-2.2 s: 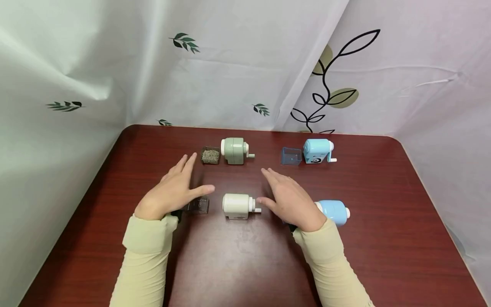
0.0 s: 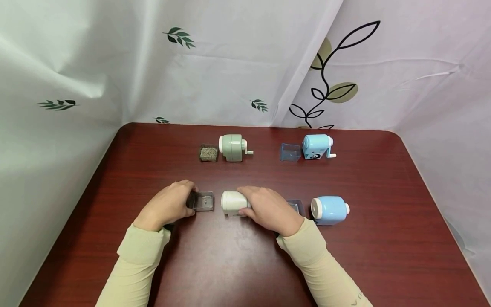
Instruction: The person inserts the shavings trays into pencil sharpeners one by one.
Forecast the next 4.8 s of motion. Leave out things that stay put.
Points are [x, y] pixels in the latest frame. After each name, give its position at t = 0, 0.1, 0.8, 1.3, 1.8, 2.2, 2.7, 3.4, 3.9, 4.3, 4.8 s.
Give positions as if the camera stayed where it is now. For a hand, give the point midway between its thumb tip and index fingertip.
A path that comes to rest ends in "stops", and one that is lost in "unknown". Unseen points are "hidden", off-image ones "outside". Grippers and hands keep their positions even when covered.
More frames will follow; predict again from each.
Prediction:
clear grey shavings tray: [203, 202] [204, 202] [211, 204] [214, 203] [217, 203] [217, 204] [216, 204] [219, 206] [219, 207] stops
left hand: [187, 204] [189, 204] [196, 208] [199, 208] [204, 207] [206, 208] [206, 208] [209, 209] [212, 210] stops

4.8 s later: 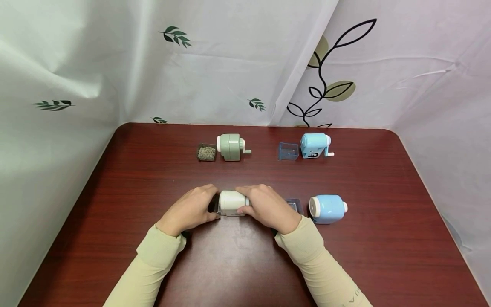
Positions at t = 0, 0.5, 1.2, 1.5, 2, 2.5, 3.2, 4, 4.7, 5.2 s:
left hand: [214, 209] [215, 209] [217, 209] [219, 210] [222, 211] [222, 210] [231, 198] [276, 202] [286, 209] [283, 212]
right hand: [231, 202] [231, 202] [231, 205] [231, 205] [231, 206] [231, 205] [262, 190] [312, 191] [318, 208] [318, 213]

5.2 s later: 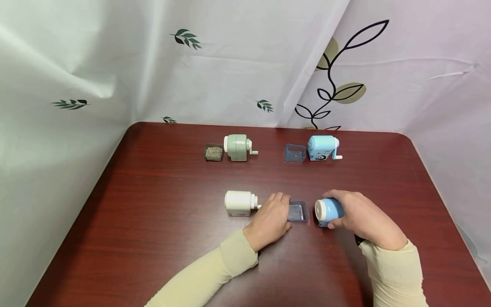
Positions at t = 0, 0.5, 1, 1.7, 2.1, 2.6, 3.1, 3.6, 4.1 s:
clear dark blue shavings tray: [297, 211] [302, 214] [306, 215] [311, 215] [311, 216] [313, 216] [314, 217] stops
left hand: [288, 214] [294, 216] [299, 218] [305, 218] [307, 220] [308, 220] [311, 222] [313, 221] [315, 220]

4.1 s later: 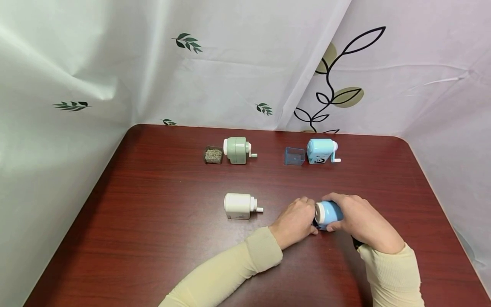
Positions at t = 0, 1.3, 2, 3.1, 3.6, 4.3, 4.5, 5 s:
left hand: [314, 223] [319, 221] [320, 221] [315, 210] [260, 152] [201, 146] [201, 151] [203, 155]
right hand: [323, 218] [323, 218] [323, 218] [321, 216] [315, 177] [267, 136] [252, 136] [231, 139]

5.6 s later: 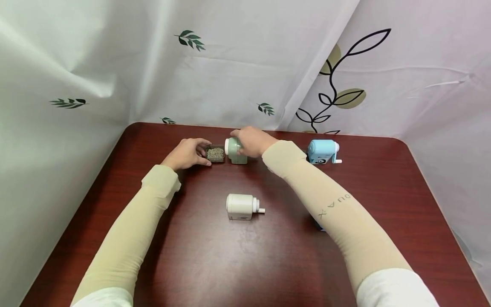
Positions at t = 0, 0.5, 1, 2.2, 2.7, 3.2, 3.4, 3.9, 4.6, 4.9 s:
tray filled with pencil shavings: [216, 154] [219, 156] [222, 155] [224, 155] [225, 155] [225, 155] [226, 155] [226, 155] hidden hidden
left hand: [206, 154] [209, 155] [212, 155] [220, 154] [224, 155] stops

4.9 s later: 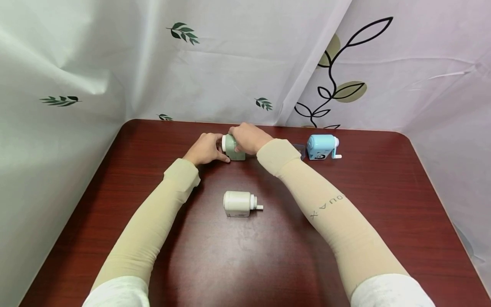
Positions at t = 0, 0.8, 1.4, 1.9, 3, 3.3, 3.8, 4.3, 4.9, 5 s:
left hand: [224, 154] [225, 153] [224, 152] [228, 135] [288, 150] [286, 154] [285, 155] [285, 154] [291, 155] [291, 155]
right hand: [229, 143] [229, 144] [228, 133] [270, 126] [316, 142] [318, 144] stops

